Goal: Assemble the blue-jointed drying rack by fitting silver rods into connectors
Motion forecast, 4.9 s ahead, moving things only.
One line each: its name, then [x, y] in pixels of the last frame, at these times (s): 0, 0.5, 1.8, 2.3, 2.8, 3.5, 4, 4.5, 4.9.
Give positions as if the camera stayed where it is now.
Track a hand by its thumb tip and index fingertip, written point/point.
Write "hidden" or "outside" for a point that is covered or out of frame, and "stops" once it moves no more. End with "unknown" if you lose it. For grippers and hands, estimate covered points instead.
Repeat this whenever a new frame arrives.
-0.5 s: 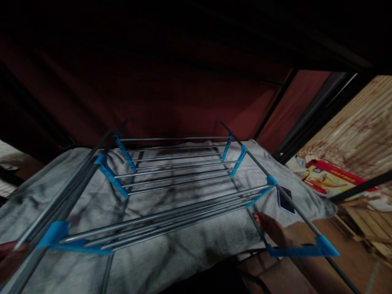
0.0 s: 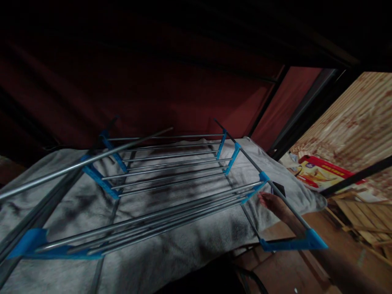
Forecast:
silver metal rod: hidden hidden [167, 166] [168, 166] [167, 162] [168, 163] [173, 164] [175, 164] [177, 164]
blue-jointed drying rack: [171, 192] [171, 192] [183, 181] [182, 182] [183, 183] [181, 185] [178, 188] stops
right hand: [263, 197]/[261, 194] [266, 166]/[264, 163] [240, 151]/[237, 146] [240, 150]/[237, 146] [239, 149]/[237, 147] [239, 156]/[238, 145] [242, 157]/[240, 145] [213, 163]/[204, 154] [195, 163]/[190, 160]

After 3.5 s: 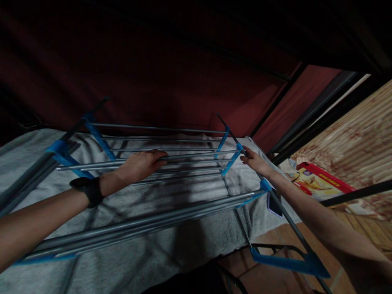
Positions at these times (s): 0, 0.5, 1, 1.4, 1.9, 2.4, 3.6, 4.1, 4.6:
silver metal rod: [160, 158] [166, 160] [168, 161] [171, 160] [169, 160] [164, 158] [169, 157] [174, 156] [174, 152]
left hand: [164, 160]/[166, 156] [166, 164]/[169, 162] [159, 163]/[167, 164] [161, 163]/[169, 162] [152, 166]/[159, 155] [111, 166]/[118, 160] unknown
right hand: [240, 158]/[240, 146] [244, 160]/[243, 147] [211, 164]/[202, 153] [191, 161]/[186, 157] [192, 161]/[189, 160] [192, 159]/[190, 159] [173, 159]/[166, 157] [177, 159]/[169, 159] [179, 157]/[169, 155]

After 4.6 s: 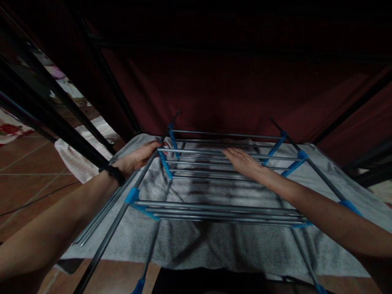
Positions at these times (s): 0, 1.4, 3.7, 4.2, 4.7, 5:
right hand: [231, 158]/[222, 156] [233, 158]/[222, 155] [162, 154]/[165, 155] [171, 155]/[170, 149] [174, 155]/[175, 154] [175, 157]/[177, 154]

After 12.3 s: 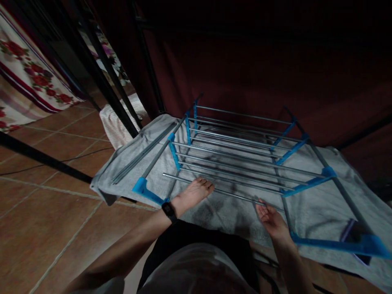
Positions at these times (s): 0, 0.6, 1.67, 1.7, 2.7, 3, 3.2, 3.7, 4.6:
silver metal rod: [214, 189] [218, 189] [230, 193] [230, 193] [221, 192] [219, 193] [219, 193] [223, 196] [234, 202]
left hand: [206, 190]/[210, 191] [205, 188]/[209, 188] [199, 186]/[204, 185] [198, 186]/[203, 185] [189, 187]/[194, 186] [187, 189]/[193, 185] [190, 190]/[196, 186] [203, 193]/[206, 191] [207, 197]/[209, 191]
right hand: [264, 205]/[265, 202] [257, 208]/[257, 205] [248, 202]/[242, 196] [247, 202]/[241, 196] [233, 198]/[225, 193] [229, 197]/[223, 193] [225, 198]/[221, 194] [229, 201]/[228, 199] [248, 209]/[247, 209]

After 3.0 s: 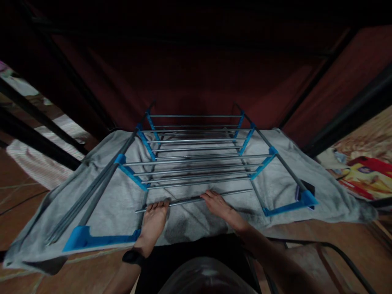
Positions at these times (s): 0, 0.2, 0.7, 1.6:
silver metal rod: [197, 200] [197, 200] [201, 202] [211, 205]
left hand: [161, 209]/[168, 203] [166, 209]/[172, 202] [180, 207]/[184, 203] [183, 211]/[185, 203]
right hand: [208, 200]/[201, 198] [204, 202]/[199, 200] [208, 205]/[207, 203] [223, 208]/[224, 208]

